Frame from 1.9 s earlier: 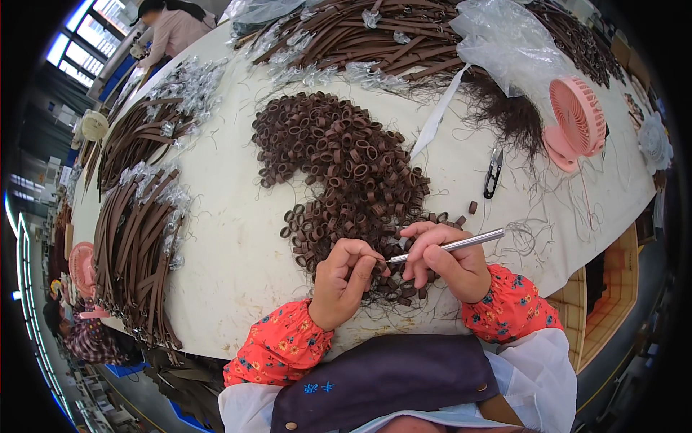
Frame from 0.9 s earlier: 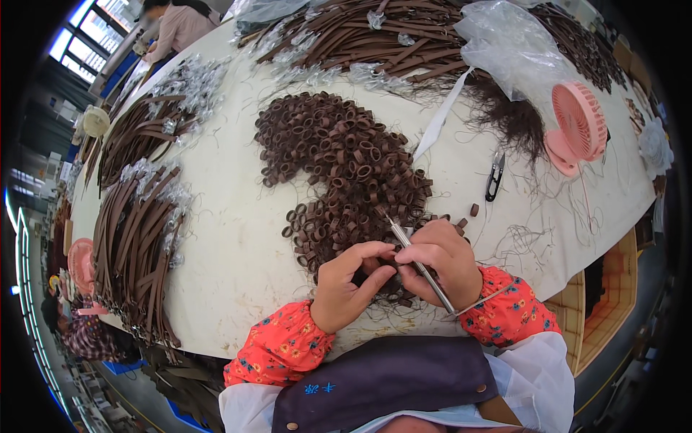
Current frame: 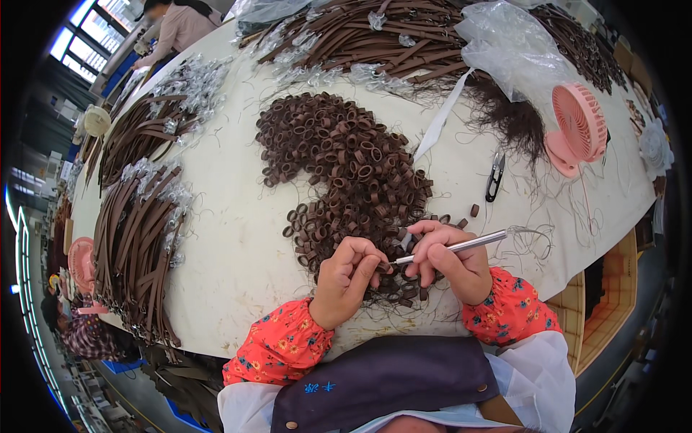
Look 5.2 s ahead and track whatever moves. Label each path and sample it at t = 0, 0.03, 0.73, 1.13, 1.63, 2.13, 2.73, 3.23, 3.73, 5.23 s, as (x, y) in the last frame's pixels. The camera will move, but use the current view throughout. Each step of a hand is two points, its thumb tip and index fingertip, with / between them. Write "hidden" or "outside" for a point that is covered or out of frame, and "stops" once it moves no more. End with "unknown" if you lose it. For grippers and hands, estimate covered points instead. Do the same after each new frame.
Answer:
silver thread-burning pen: (450, 249) (449, 249) (447, 250) (417, 267) (430, 250) (433, 245) (431, 247) (456, 246) (452, 246) (441, 256)
small brown leather loop: (384, 266) (384, 266) (383, 266) (387, 266) (393, 261) (396, 255) (392, 258) (381, 251) (381, 252) hidden
left hand: (372, 257)/(375, 256) (372, 257)/(375, 256) (372, 258)/(374, 255) (377, 260)/(379, 248) (386, 268)/(384, 258) (385, 271)/(384, 268) (382, 264)/(384, 255) (373, 255)/(374, 251) (374, 256)/(375, 253) (378, 263)/(377, 257)
right hand: (434, 250)/(420, 257) (434, 250)/(419, 259) (429, 254)/(416, 260) (400, 271)/(400, 253) (404, 264)/(405, 233) (408, 255)/(409, 227) (407, 258)/(406, 229) (445, 244)/(428, 251) (438, 247)/(421, 253) (416, 260)/(413, 249)

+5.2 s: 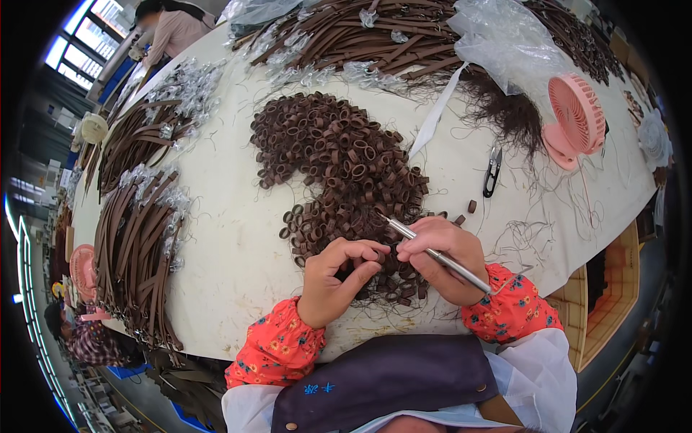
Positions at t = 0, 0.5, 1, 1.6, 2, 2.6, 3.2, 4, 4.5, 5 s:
silver thread-burning pen: (437, 254) (421, 263) (420, 268) (415, 271) (416, 267) (414, 269) (446, 241) (445, 242) (420, 261) (414, 267)
small brown leather loop: (390, 252) (386, 262) (388, 263) (385, 268) (387, 264) (387, 264) (381, 265) (381, 266) (394, 262) (383, 268)
right hand: (412, 259)/(408, 248) (398, 266)/(398, 252) (400, 270)/(399, 258) (395, 275)/(395, 259) (401, 266)/(396, 253) (400, 268)/(392, 257) (432, 242)/(415, 246) (427, 247)/(414, 251) (404, 263)/(403, 249) (398, 269)/(396, 254)

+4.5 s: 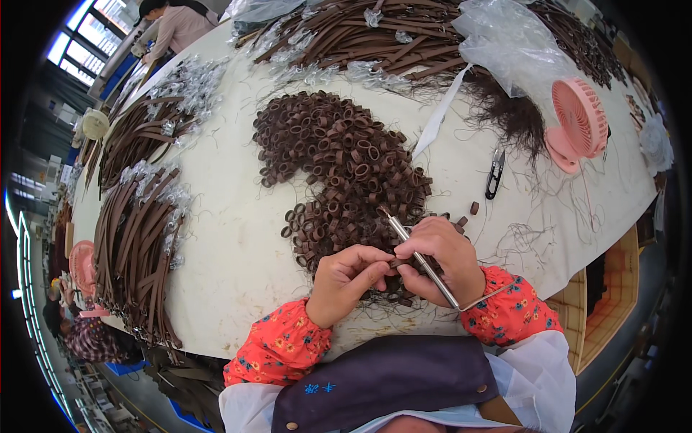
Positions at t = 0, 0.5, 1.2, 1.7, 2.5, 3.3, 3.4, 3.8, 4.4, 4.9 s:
silver thread-burning pen: (423, 262) (416, 268) (442, 253) (423, 262) (435, 246) (440, 262) (440, 261) (454, 244) (436, 254) (420, 251)
small brown leather loop: (396, 262) (385, 268) (382, 267) (383, 266) (378, 254) (378, 252) (378, 252) hidden hidden hidden
left hand: (380, 264)/(387, 254) (374, 258)/(378, 254) (368, 254)/(373, 253) (370, 255)/(374, 253) (373, 256)/(375, 255) (369, 250)/(374, 252) (371, 250)/(375, 253) (362, 247)/(362, 239) (379, 268)/(374, 255) (368, 261)/(366, 251)
right hand: (406, 264)/(406, 250) (401, 270)/(399, 254) (427, 255)/(413, 262) (401, 269)/(400, 255) (421, 248)/(412, 236) (420, 263)/(412, 263) (418, 263)/(411, 263) (439, 243)/(425, 245) (411, 257)/(409, 244) (403, 261)/(399, 238)

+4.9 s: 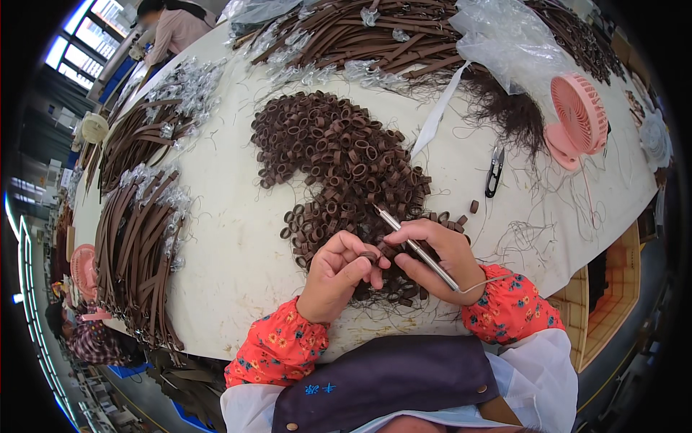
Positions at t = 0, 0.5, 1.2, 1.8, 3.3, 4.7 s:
silver thread-burning pen: (419, 251) (415, 260) (422, 263) (453, 243) (423, 274) (446, 251)
small brown leather loop: (370, 258) (375, 266) (391, 263) (384, 264) (390, 262) (383, 268)
left hand: (367, 261)/(365, 252) (376, 270)/(376, 255) (379, 266)/(384, 261) (371, 263)/(372, 256) (379, 263)/(384, 255) (372, 260)/(372, 254)
right hand: (403, 261)/(398, 238) (399, 269)/(394, 250) (401, 271)/(403, 255) (431, 250)/(413, 248) (406, 265)/(403, 259) (424, 256)/(409, 261)

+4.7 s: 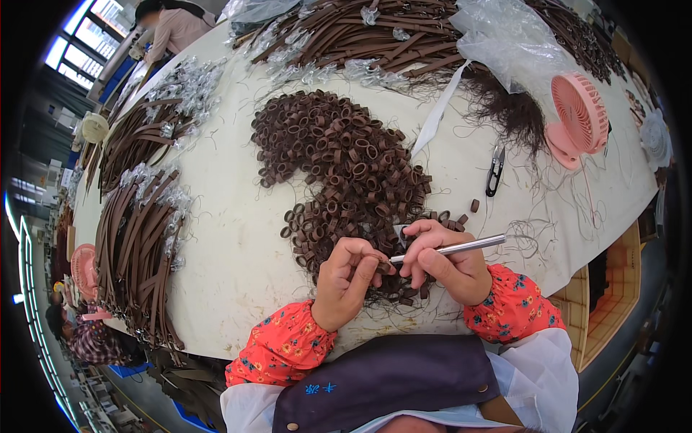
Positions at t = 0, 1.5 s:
silver thread-burning pen: (447, 250) (429, 246)
right hand: (425, 255)/(410, 261) (400, 262)/(402, 234)

